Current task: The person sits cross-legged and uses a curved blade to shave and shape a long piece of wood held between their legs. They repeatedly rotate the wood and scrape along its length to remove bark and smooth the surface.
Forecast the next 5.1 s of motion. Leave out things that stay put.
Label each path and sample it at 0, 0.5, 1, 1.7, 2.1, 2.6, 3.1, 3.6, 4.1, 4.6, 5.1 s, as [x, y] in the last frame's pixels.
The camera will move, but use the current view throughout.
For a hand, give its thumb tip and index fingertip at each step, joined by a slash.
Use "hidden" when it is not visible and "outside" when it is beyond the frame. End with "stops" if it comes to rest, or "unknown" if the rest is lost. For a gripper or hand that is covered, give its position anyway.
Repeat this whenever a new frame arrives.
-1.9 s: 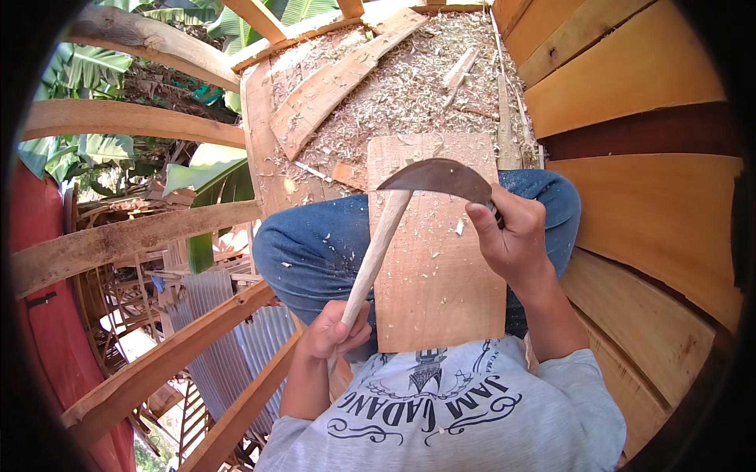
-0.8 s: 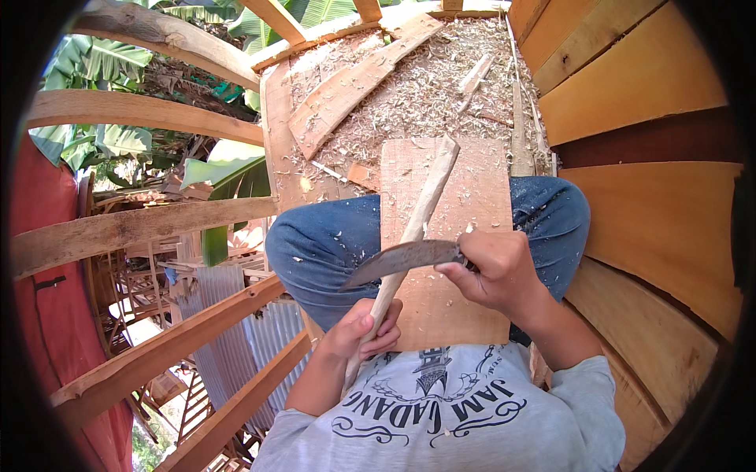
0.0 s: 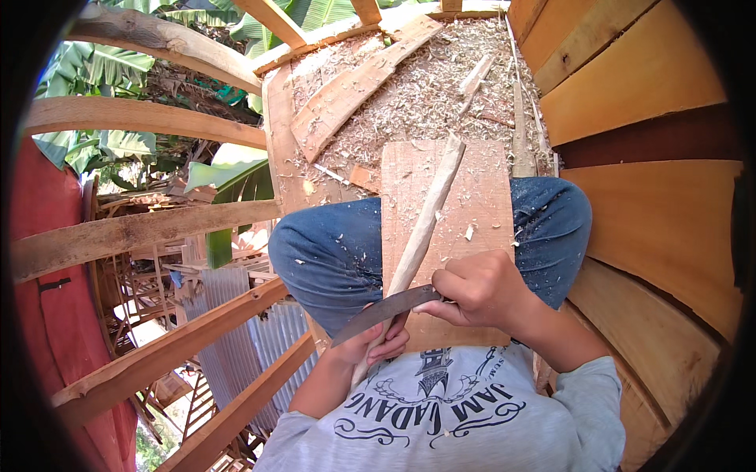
curved sickle knife: [408, 300] [406, 286] [407, 280] [432, 213] [426, 243] [406, 274] [403, 277] [402, 278] [411, 251] [413, 247] [438, 197]
long carved wood piece: [412, 254] [403, 249] [406, 250] [397, 252] [393, 266] [398, 254] [393, 255] [394, 255] [398, 240] [398, 235] [400, 249]
left hand: [373, 318]/[387, 336] [369, 318]/[380, 334] [374, 328]/[384, 339] [371, 329]/[381, 340] [370, 332]/[381, 340] [370, 329]/[382, 340] [366, 336]/[377, 343] [368, 333]/[379, 342] [373, 332]/[381, 341] stops
right hand: [424, 299]/[456, 288] [418, 290]/[453, 279] [420, 289]/[458, 280] [439, 249]/[468, 244] [438, 250]/[470, 245] [418, 275]/[453, 266] [418, 270]/[447, 260] [420, 271]/[456, 261] [423, 256]/[455, 247] [423, 259]/[454, 250] [442, 214]/[467, 216]

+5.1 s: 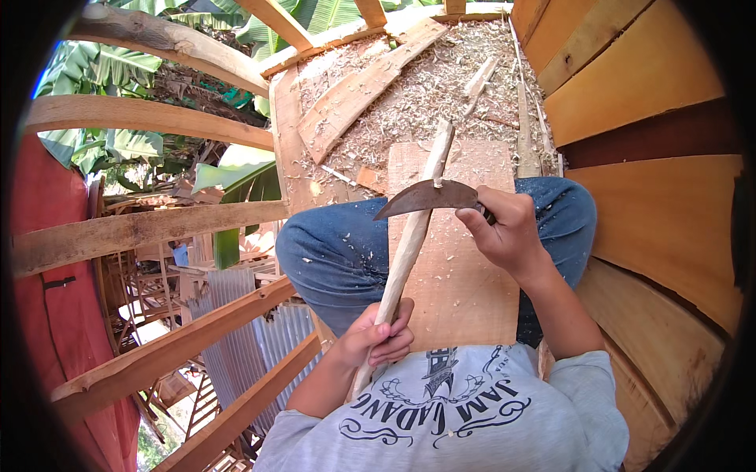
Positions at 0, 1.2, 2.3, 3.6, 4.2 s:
curved sickle knife: [446, 195] [443, 231] [449, 215] [433, 281] [434, 262]
long carved wood piece: [409, 245] [395, 260] [399, 258] [400, 258] [408, 282]
left hand: [384, 322]/[391, 332] [350, 330]/[368, 343] [363, 333]/[374, 340] [360, 354]/[376, 348] [376, 362]/[387, 350]
right hand: [450, 211]/[475, 214] [468, 269]/[475, 239] [476, 263]/[470, 243] [455, 317]/[463, 306] [459, 294]/[474, 302]

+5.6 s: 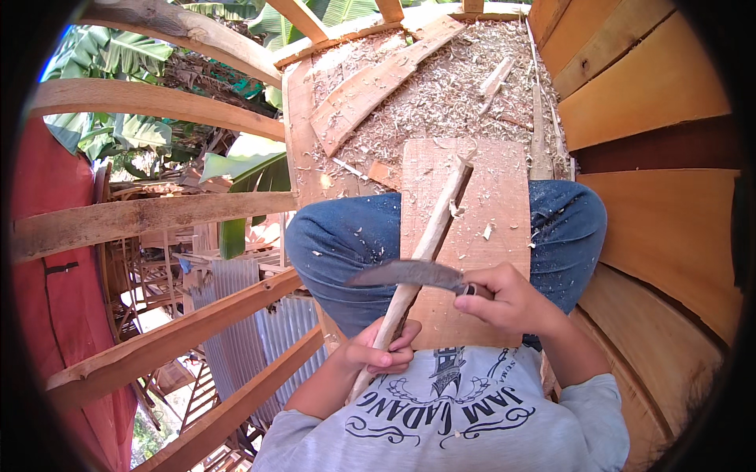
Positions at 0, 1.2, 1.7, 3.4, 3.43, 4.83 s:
curved sickle knife: [430, 274] [463, 249] [438, 269] [446, 283] [446, 284] [503, 222]
long carved wood piece: [419, 256] [409, 264] [414, 251] [432, 235] [432, 236] [458, 255]
left hand: [386, 360]/[390, 344] [393, 326]/[390, 334] [398, 329]/[393, 333] [415, 331]/[413, 315] [415, 332]/[413, 315] [431, 339]/[421, 315]
right hand: [461, 294]/[472, 297] [477, 289]/[484, 268] [452, 286]/[471, 275] [444, 300]/[490, 291] [443, 302]/[489, 293] [491, 239]/[537, 241]

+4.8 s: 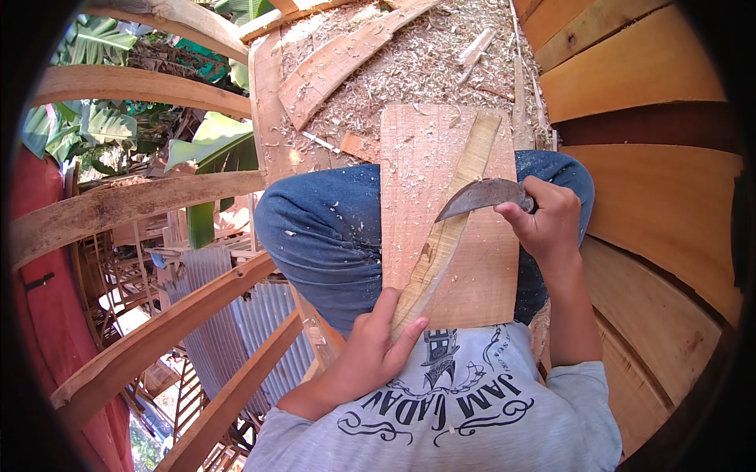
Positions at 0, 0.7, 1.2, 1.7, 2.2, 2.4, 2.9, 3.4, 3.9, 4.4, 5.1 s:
curved sickle knife: [493, 192] [466, 203] [448, 242] [499, 127] [461, 195] [506, 124] [487, 129] [459, 231] [491, 153] [443, 174] [470, 217]
long carved wood piece: [446, 229] [434, 238] [426, 205] [433, 216] [424, 197] [441, 217] [442, 225] [405, 196] [439, 210] [401, 211] [424, 199]
left hand: [423, 321]/[410, 296] [425, 322]/[411, 302] [409, 310]/[398, 294] [416, 309]/[405, 294] [415, 304]/[403, 287] [422, 308]/[413, 289] [431, 317]/[423, 294] [404, 298]/[401, 271] [422, 310]/[416, 279] [404, 300]/[402, 276] [410, 306]/[406, 283]
right hand: [483, 211]/[528, 213] [484, 203]/[520, 203] [456, 249]/[504, 241] [495, 143]/[532, 163] [461, 201]/[516, 193] [500, 138]/[540, 157] [494, 149]/[525, 166] [468, 237]/[510, 234] [482, 175]/[537, 174] [445, 195]/[487, 194] [492, 208]/[517, 208]

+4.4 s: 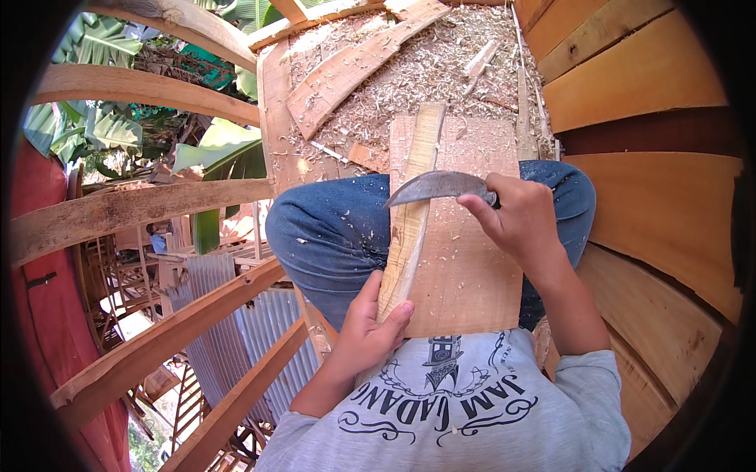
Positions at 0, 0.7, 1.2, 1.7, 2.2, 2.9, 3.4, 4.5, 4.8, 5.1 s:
curved sickle knife: [450, 184] [477, 225] [459, 241] [472, 205] [478, 178] [492, 153] [497, 157] [483, 164] [475, 185] [474, 195]
long carved wood piece: [410, 219] [432, 208] [455, 218] [450, 236] [443, 218] [442, 224] [445, 226] [443, 233] [413, 233] [414, 234]
left hand: [413, 306]/[411, 283] [419, 311]/[414, 290] [428, 320]/[422, 290] [428, 320]/[425, 294] [426, 317]/[422, 290] [425, 316]/[419, 288] [429, 314]/[421, 291] [419, 324]/[417, 295] [378, 318]/[385, 292] [381, 306]/[381, 289]
right hand: [452, 204]/[493, 203] [498, 216]/[521, 216] [478, 232]/[514, 224] [479, 225]/[510, 216] [494, 184]/[515, 194] [485, 195]/[507, 201] [495, 192]/[511, 197] [493, 191]/[502, 204] [514, 255]/[505, 237] [491, 249]/[495, 219]

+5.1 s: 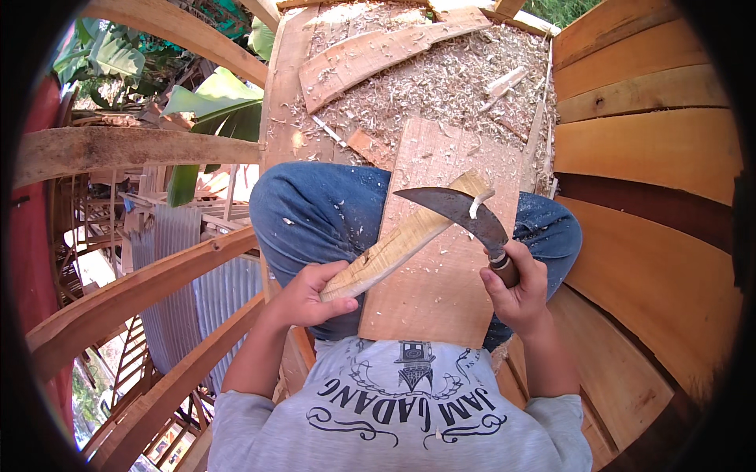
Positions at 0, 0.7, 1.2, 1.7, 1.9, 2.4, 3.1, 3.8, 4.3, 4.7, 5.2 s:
curved sickle knife: [475, 217] [475, 206] [481, 208] [475, 223] [437, 244] [470, 207] [416, 263] [463, 206] [445, 217] [431, 221] [473, 173]
long carved wood piece: [404, 240] [404, 230] [406, 233] [401, 227] [404, 221] [398, 225] [399, 221] [396, 220] [394, 227] [391, 229] [396, 211]
left hand: [357, 305]/[358, 287] [359, 302]/[360, 282] [362, 303]/[361, 279] [362, 300]/[366, 269] [361, 301]/[364, 270] [362, 298]/[365, 268] [360, 298]/[363, 266] [362, 296]/[363, 267] [364, 299]/[363, 265] [362, 302]/[364, 264] [362, 301]/[366, 259]
right hand: [478, 273]/[490, 245] [479, 284]/[475, 263] [487, 272]/[496, 246] [464, 276]/[479, 250] [462, 288]/[462, 265] [472, 272]/[479, 251] [456, 288]/[459, 264] [472, 269]/[467, 253] [461, 277]/[457, 262] [459, 271]/[456, 251] [478, 248]/[477, 231]

